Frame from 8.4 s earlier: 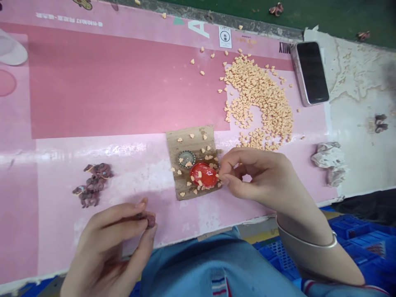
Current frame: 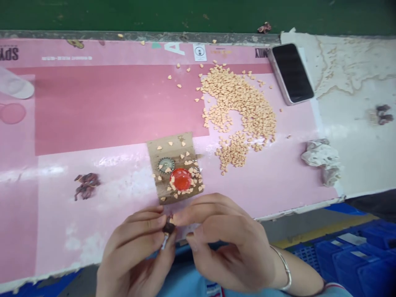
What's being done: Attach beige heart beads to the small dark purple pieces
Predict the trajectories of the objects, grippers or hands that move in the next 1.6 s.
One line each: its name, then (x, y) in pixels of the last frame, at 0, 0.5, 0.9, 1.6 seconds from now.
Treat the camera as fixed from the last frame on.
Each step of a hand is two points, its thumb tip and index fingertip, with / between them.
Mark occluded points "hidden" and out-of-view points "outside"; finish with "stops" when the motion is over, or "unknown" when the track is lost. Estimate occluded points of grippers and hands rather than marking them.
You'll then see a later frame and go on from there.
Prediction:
right hand: (194, 229)/(193, 260) (270, 153)/(270, 154) (266, 150)/(262, 153) (255, 159)/(256, 164)

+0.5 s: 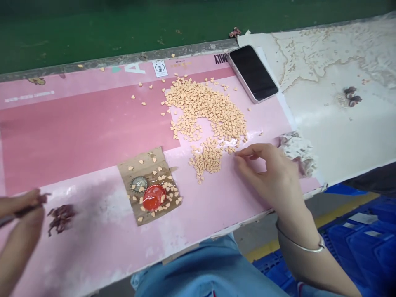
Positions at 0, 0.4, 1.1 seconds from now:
right hand: (242, 156)/(241, 157) (236, 154)/(233, 157) (228, 164)/(227, 170)

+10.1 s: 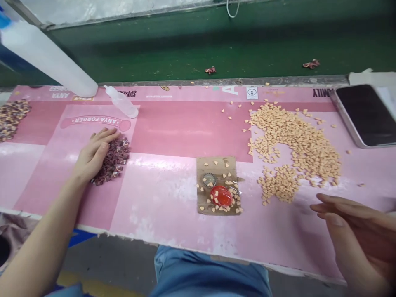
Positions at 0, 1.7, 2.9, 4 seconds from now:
bunch of dark purple pieces: (111, 158) (142, 175) (143, 181) (143, 181)
small dark purple piece: hidden hidden (210, 234) (188, 221)
beige heart bead: hidden (306, 193) (226, 231) (231, 198)
left hand: (110, 139)/(118, 134) (164, 206)/(176, 189) (216, 232)/(219, 236) (185, 221)/(192, 215)
right hand: (313, 209)/(325, 203) (305, 199)/(312, 209) (232, 220)/(230, 234) (240, 195)/(231, 205)

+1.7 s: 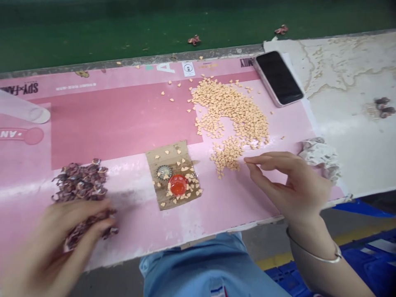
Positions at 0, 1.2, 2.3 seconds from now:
small dark purple piece: hidden (167, 235) (144, 230)
beige heart bead: (245, 160) (178, 227) (183, 188)
left hand: (114, 223)/(116, 203) (173, 230)/(176, 233) (144, 230)/(145, 222)
right hand: (246, 165)/(251, 173) (184, 212)/(182, 229) (192, 182)/(183, 196)

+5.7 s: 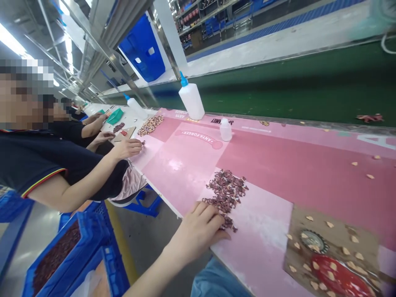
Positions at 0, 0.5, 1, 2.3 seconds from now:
left hand: (233, 237)/(221, 227) (232, 230)/(224, 228) (251, 243)/(267, 252) unknown

